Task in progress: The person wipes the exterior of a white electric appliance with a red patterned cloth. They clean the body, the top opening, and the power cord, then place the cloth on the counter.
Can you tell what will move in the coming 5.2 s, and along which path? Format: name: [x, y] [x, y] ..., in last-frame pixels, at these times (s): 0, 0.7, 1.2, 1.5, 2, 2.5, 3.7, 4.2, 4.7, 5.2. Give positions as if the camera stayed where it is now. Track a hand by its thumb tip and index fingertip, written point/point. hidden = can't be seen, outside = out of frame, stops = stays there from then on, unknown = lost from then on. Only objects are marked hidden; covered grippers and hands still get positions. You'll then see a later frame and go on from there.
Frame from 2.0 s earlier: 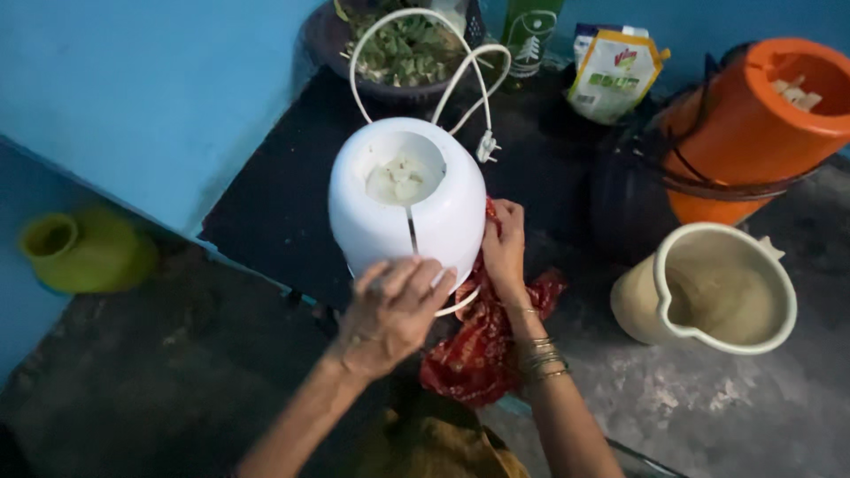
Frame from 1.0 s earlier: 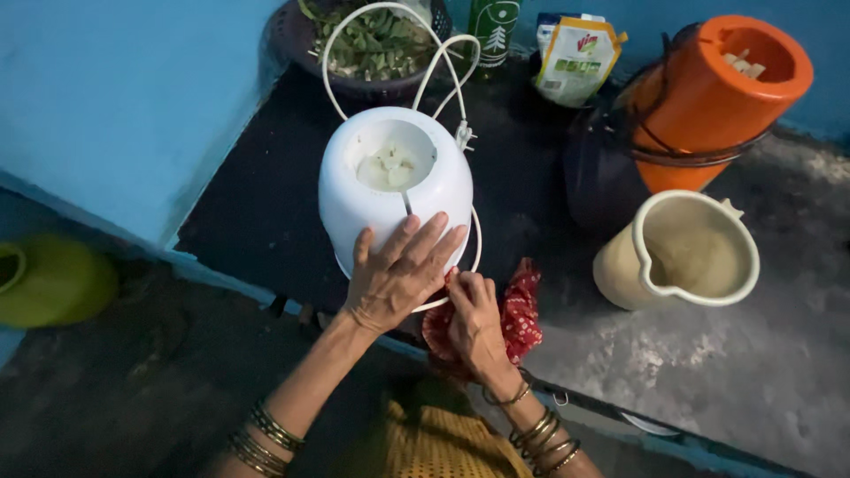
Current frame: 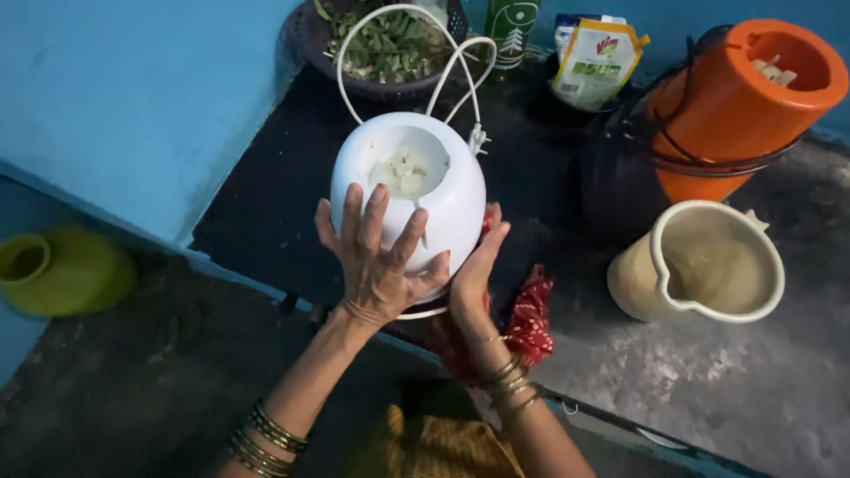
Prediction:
white mixer grinder base with cord: [408, 202] [409, 211] [411, 205] [409, 207] [408, 215] [409, 208] [419, 204] [402, 183] [381, 184] [362, 168]
red patterned cloth: [511, 325] [483, 342] [501, 328] [500, 334] [499, 351] [469, 355] [489, 317] [465, 295] [453, 315] [461, 277]
left hand: [448, 254]/[424, 213] [436, 259]/[413, 219] [422, 289]/[329, 232] [422, 290]/[326, 234] [429, 291]/[329, 240] [476, 274]/[490, 239] [431, 201]/[333, 158] [373, 167]/[300, 111] [322, 127]/[333, 68] [455, 135]/[463, 75]
right hand: [504, 225]/[487, 204] [464, 340]/[453, 319] [491, 214]/[476, 195] [489, 247]/[473, 225] [431, 335]/[435, 310] [524, 182]/[478, 152] [435, 99]/[404, 120] [455, 114]/[422, 118] [442, 238]/[452, 199] [474, 120]/[481, 92]

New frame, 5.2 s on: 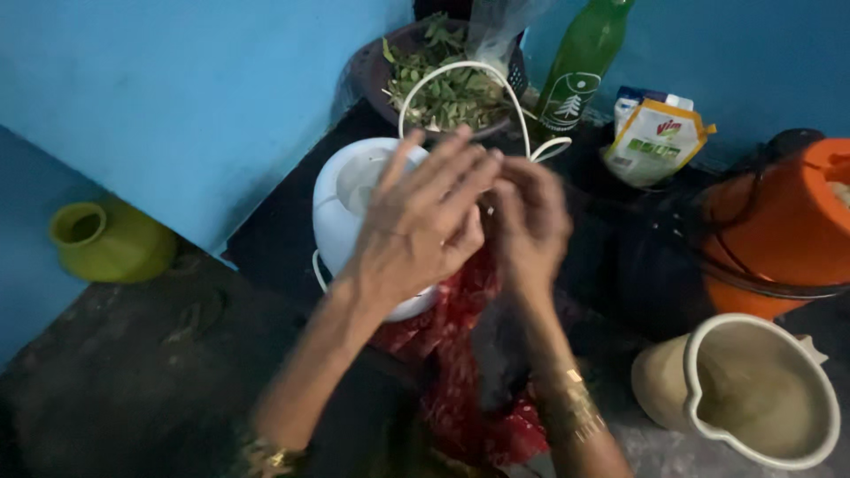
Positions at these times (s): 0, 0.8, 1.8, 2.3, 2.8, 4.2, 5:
white mixer grinder base with cord: [372, 226] [400, 236] [399, 235] [394, 235] [393, 234] [394, 237] [386, 235]
red patterned cloth: [458, 345] [458, 385] [458, 377] [460, 371] [461, 367] [459, 377] [455, 371]
left hand: [473, 207]/[490, 150] [472, 259]/[479, 216] [472, 267]/[472, 225] [470, 263]/[468, 229] [470, 266]/[468, 230] [468, 268]/[465, 228] [476, 259]/[494, 221]
right hand: [501, 188]/[514, 160] [482, 332]/[486, 320] [494, 284]/[498, 273] [497, 281]/[498, 271] [491, 278]/[500, 270] [497, 291]/[498, 280] [492, 272]/[491, 263]

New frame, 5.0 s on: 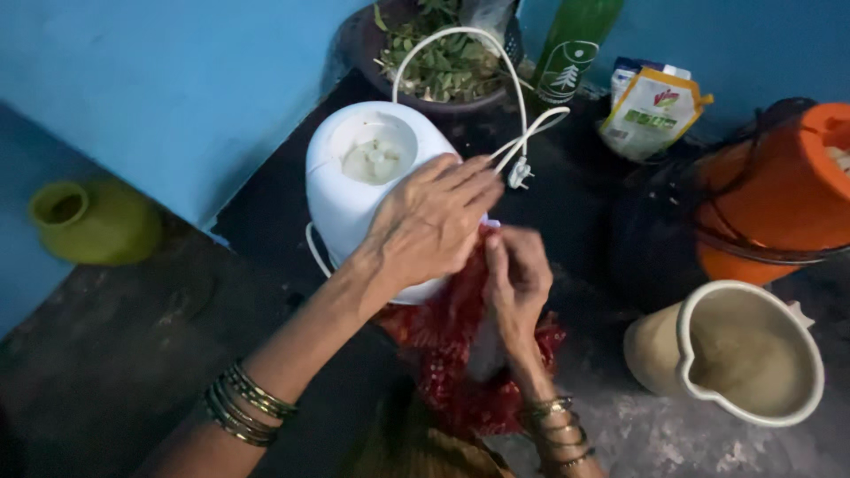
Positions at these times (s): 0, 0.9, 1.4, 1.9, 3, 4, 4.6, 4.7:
white mixer grinder base with cord: [388, 202] [380, 226] [358, 222] [381, 225] [403, 210] [385, 204] [396, 210] [398, 209]
red patterned cloth: [454, 339] [471, 376] [404, 364] [444, 373] [420, 376] [415, 351] [436, 339] [446, 342]
left hand: [477, 226]/[495, 188] [412, 207]/[459, 175] [339, 219]/[336, 135] [366, 218]/[349, 138] [419, 287]/[325, 231] [378, 250]/[318, 198] [402, 254]/[327, 198] [406, 258]/[331, 202]
right hand: [492, 242]/[491, 233] [488, 323]/[485, 300] [375, 250]/[379, 205] [436, 314]/[409, 303] [407, 296]/[409, 274] [412, 239]/[441, 186] [484, 279]/[501, 255] [481, 296]/[484, 291]

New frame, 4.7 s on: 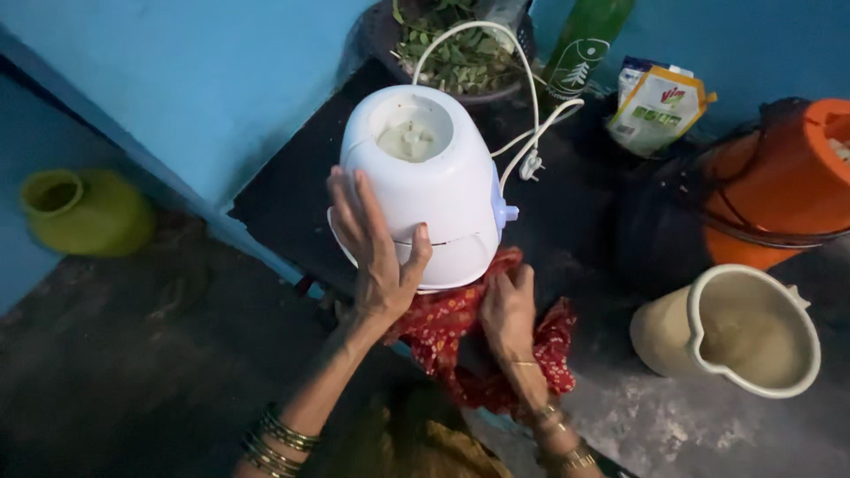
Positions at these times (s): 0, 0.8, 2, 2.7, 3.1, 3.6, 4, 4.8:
red patterned cloth: [458, 325] [458, 342] [465, 333] [462, 342] [465, 346] [461, 360] [446, 361] [467, 340]
left hand: [429, 237]/[358, 181] [442, 275]/[349, 216] [438, 276]/[347, 217] [438, 275]/[352, 217] [438, 275]/[348, 218] [438, 276]/[347, 214] [454, 263]/[461, 223] [451, 252]/[474, 223]
right hand: [492, 279]/[494, 275] [475, 299]/[472, 282] [493, 268]/[497, 264] [489, 260]/[494, 252] [486, 274]/[492, 271] [447, 324]/[446, 310] [460, 221]/[480, 175] [518, 241]/[524, 229]

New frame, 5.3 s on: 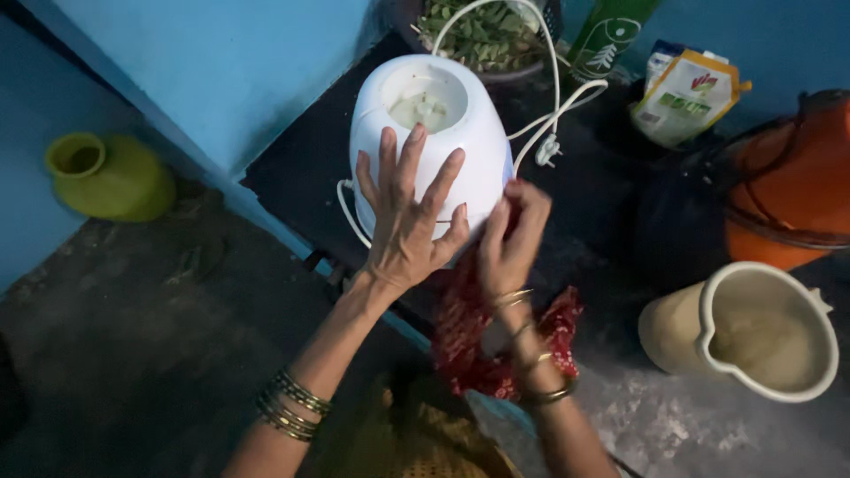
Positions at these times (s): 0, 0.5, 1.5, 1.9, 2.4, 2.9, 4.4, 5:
white mixer grinder base with cord: [430, 157] [433, 151] [431, 150] [437, 152] [445, 151] [455, 145] stops
red patterned cloth: [471, 329] [476, 323] [474, 321] [486, 340] [488, 317] [493, 295] [500, 295] [495, 287]
left hand: [465, 211]/[460, 161] [475, 211]/[482, 168] [473, 208]/[484, 169] [471, 211]/[486, 174] [469, 194]/[428, 139] [472, 181]/[434, 128] [474, 186]/[445, 134] [476, 187]/[452, 137]
right hand: [501, 208]/[512, 194] [490, 252]/[502, 252] [493, 256]/[499, 257] [503, 313]/[487, 295] [532, 177]/[526, 155] [539, 235]/[541, 216] [521, 208]/[532, 201] [529, 210]/[534, 178]

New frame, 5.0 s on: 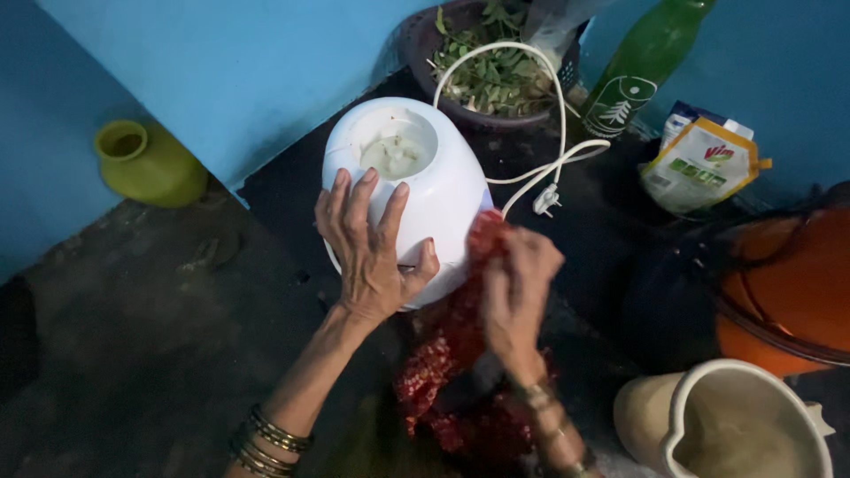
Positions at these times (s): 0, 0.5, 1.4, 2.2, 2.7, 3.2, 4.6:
white mixer grinder base with cord: [406, 199] [409, 200] [404, 200] [401, 185] [388, 167] [388, 174] [379, 176]
red patterned cloth: [445, 343] [439, 367] [441, 352] [432, 332] [391, 315] [396, 327] [382, 334]
left hand: [431, 240]/[402, 191] [431, 240]/[403, 190] [430, 227]/[386, 173] [398, 180]/[339, 133] [339, 141]/[333, 84] [367, 166]/[335, 101] [417, 203]/[435, 155]
right hand: [494, 267]/[501, 235] [483, 324]/[489, 273] [489, 223]/[492, 179] [491, 171]/[480, 168] [425, 272]/[453, 235] [486, 285]/[487, 258] [399, 339]/[410, 299]

